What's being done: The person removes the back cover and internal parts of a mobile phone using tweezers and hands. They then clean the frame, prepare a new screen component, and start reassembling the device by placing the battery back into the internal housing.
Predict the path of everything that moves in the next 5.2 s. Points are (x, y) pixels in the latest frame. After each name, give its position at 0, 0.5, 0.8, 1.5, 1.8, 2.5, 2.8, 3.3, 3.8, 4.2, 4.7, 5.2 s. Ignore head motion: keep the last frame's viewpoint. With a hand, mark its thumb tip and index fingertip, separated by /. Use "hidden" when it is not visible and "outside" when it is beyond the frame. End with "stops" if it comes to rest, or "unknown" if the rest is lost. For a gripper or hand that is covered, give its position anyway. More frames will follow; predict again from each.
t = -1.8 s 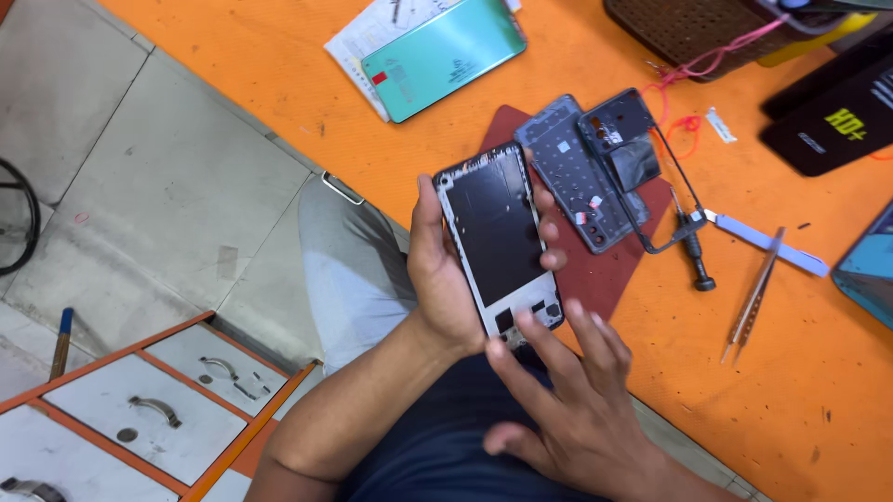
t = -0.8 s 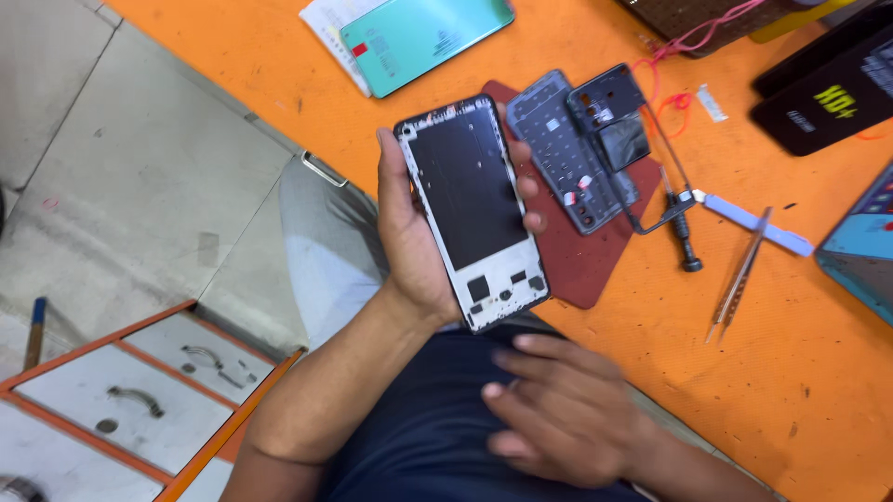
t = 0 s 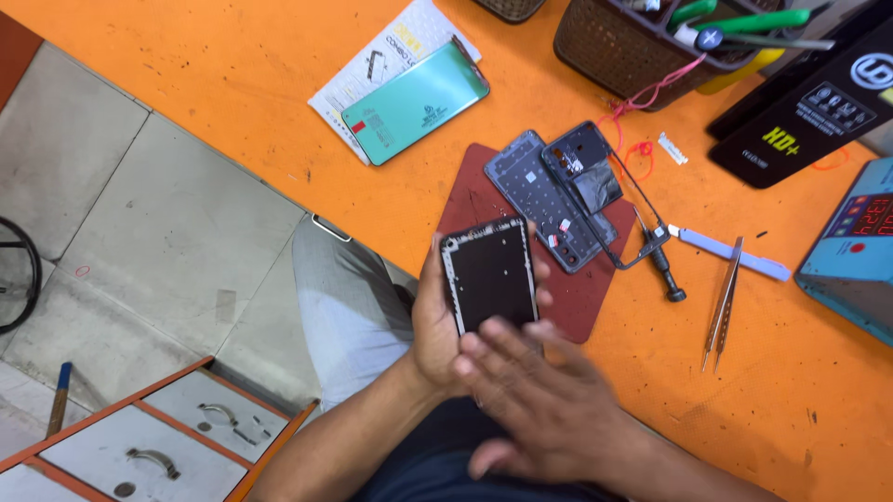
black and silver phone frame: (493, 286) (527, 376) (535, 372) (534, 370) (534, 372) (531, 378) (541, 392) (542, 372) (542, 354) (540, 343) (534, 342) (516, 318)
left hand: (433, 238)/(531, 231) (467, 272)/(575, 307) (475, 274)/(574, 309) (486, 275)/(573, 316) (489, 283)/(576, 318) (494, 290)/(576, 335) (503, 290)/(593, 359) (511, 292)/(605, 353) (504, 270)/(597, 304) (496, 261)/(581, 293) (497, 264)/(576, 298) (461, 245)/(549, 262)
right hand: (465, 452)/(467, 342) (603, 277)/(587, 284) (568, 305)/(588, 274) (570, 267)/(587, 268) (556, 302)/(572, 267) (562, 279)/(545, 268) (583, 317)/(572, 296) (610, 351)/(623, 332) (532, 417)/(528, 358) (520, 397)/(522, 342) (514, 348)/(513, 323) (508, 401)/(490, 353)

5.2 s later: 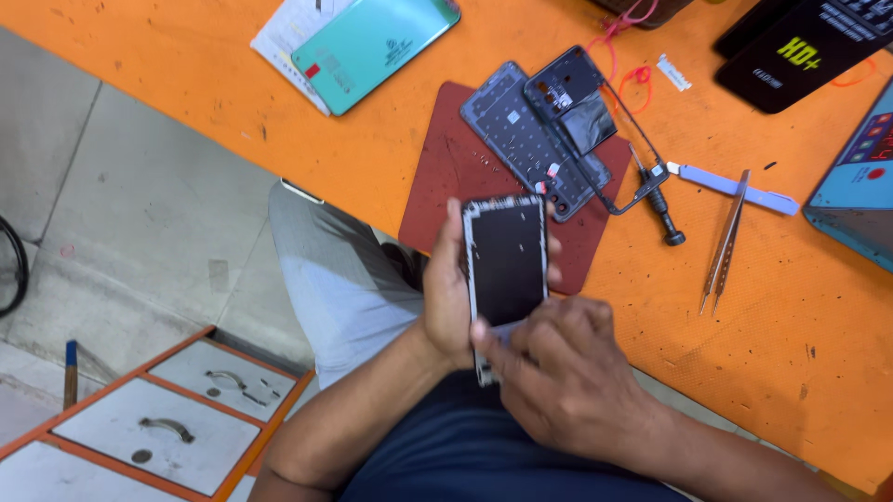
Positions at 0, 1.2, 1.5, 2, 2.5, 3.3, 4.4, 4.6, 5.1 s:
black and silver phone frame: (508, 286) (567, 193) (567, 184) (559, 182) stops
green-backed replacement screen: (375, 43) (392, 1) outside (511, 274) (515, 314) (511, 319) stops
left hand: (446, 201)/(545, 215) (438, 51)/outside (404, 15)/outside (512, 240)/(507, 203) (513, 239)/(527, 228) (531, 252)/(545, 238) (527, 255)/(541, 245) stops
right hand: (504, 366)/(482, 320) (562, 255)/(613, 171) (585, 237)/(618, 208) (538, 275)/(523, 263) (551, 271)/(569, 257) (552, 250)/(565, 228) (547, 254)/(557, 251) (546, 258)/(564, 246) (545, 256)/(565, 247)

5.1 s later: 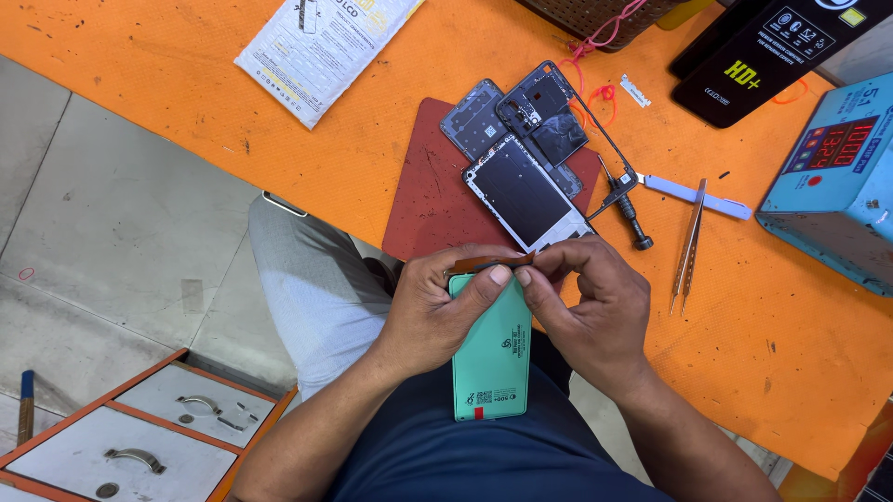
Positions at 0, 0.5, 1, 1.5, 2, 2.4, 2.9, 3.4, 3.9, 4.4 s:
green-backed replacement screen: (491, 342) (491, 343) (492, 345) (493, 346) (507, 331) (527, 256) (503, 337) (499, 330) stops
left hand: (502, 274)/(519, 263) (505, 275)/(520, 266) (506, 273)/(521, 264) (506, 276)/(522, 268) (504, 269)/(518, 260) (514, 258)/(525, 245) (513, 262)/(527, 255) (505, 251)/(528, 245) (481, 241)/(515, 253) (489, 283)/(512, 283)
right hand: (523, 273)/(542, 263) (521, 275)/(534, 263) (520, 275)/(535, 269) (527, 278)/(544, 267) (547, 259)/(553, 248) (564, 215)/(576, 213) (543, 259)/(558, 254) (527, 249)/(545, 246) (584, 320)/(575, 306) (507, 288)/(512, 257)

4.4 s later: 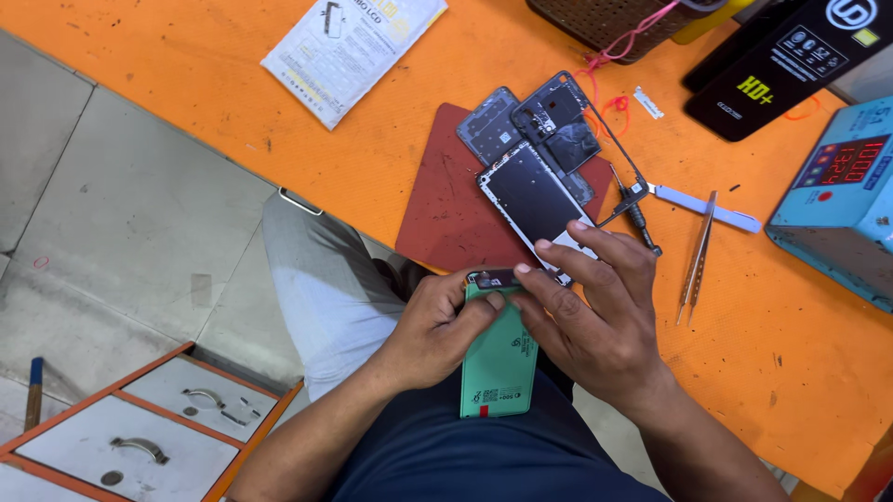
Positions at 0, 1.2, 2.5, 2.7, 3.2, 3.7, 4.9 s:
green-backed replacement screen: (500, 344) (501, 350) (504, 353) (504, 355) (502, 354) (509, 344) (474, 249)
left hand: (495, 295)/(517, 295) (505, 321)/(526, 290) (509, 299)/(506, 297) (509, 303)/(507, 300) (503, 305)/(505, 302) (473, 292)/(475, 297) (464, 232)/(476, 226)
right hand: (512, 300)/(518, 270) (524, 306)/(516, 295) (531, 303)/(541, 253) (532, 305)/(541, 260) (540, 310)/(541, 266) (544, 297)/(536, 292) (534, 296)/(540, 260)

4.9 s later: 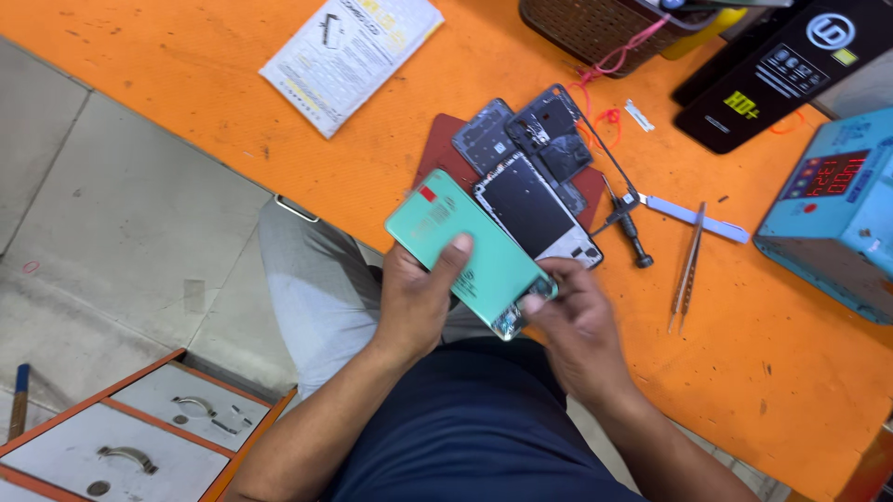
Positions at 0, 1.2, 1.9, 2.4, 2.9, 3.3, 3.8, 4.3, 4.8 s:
black and silver phone frame: (537, 215) (537, 215) (537, 215) (537, 215) (537, 215) (537, 215) (559, 238) (558, 255) (489, 213)
green-backed replacement screen: (470, 254) (497, 284) (494, 297) (547, 286) (576, 303) (575, 323) (666, 307) (672, 223) (654, 269)
left hand: (460, 237)/(472, 231) (505, 300)/(517, 260) (504, 288)/(505, 281) (515, 248)/(532, 238) (511, 256)/(510, 242) (515, 266)/(500, 271) (554, 233)/(588, 199) (560, 239)/(567, 230) (498, 210)/(530, 184)
right hand: (528, 300)/(534, 266) (525, 255)/(537, 217) (694, 197)/(694, 173) (501, 321)/(580, 229) (635, 314)/(533, 271) (624, 328)/(537, 291) (725, 305)/(636, 267) (654, 201)/(592, 185) (718, 281)/(640, 235)

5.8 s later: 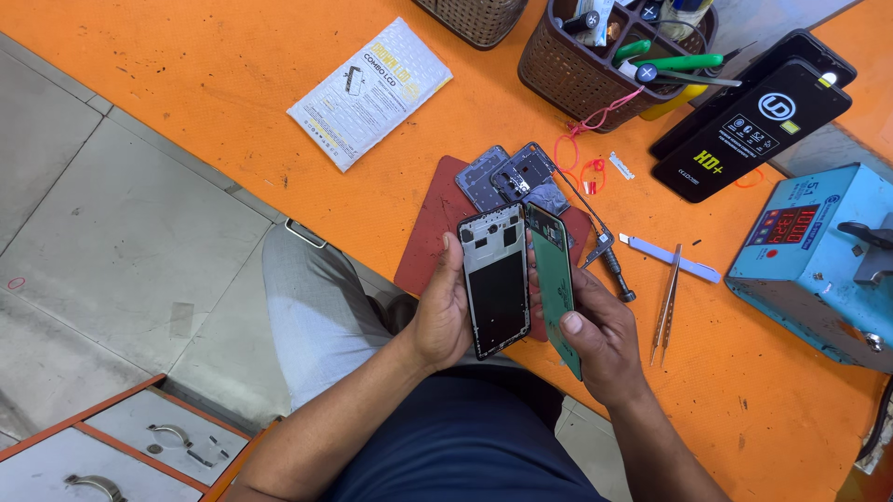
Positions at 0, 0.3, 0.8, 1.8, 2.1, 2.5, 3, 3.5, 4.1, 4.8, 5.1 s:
black and silver phone frame: (495, 280) (494, 275) (486, 284) (478, 283) (487, 292) (489, 292) (485, 290) (486, 289) (510, 285) (539, 263) (548, 273)
green-backed replacement screen: (554, 286) (530, 276) (506, 278) (496, 274) (501, 288) (500, 288) (496, 288) (496, 288) (519, 287) hidden hidden
left hand: (440, 233)/(527, 238) (448, 242)/(532, 238) (451, 272)/(528, 234) (448, 265)/(518, 227) (452, 224)/(533, 228) (461, 217)/(541, 250) (460, 219)/(534, 257) (462, 228)/(529, 249) (486, 272)/(546, 236) (540, 242)/(536, 232) (536, 291)/(532, 265)
right hand: (566, 318)/(541, 273) (529, 317)/(541, 252) (483, 336)/(514, 264) (493, 332)/(497, 268) (483, 338)/(490, 247) (486, 366)/(492, 245) (493, 394)/(490, 245) (492, 384)/(488, 245) (484, 384)/(511, 281) (569, 260)/(564, 226) (564, 256)/(562, 234)

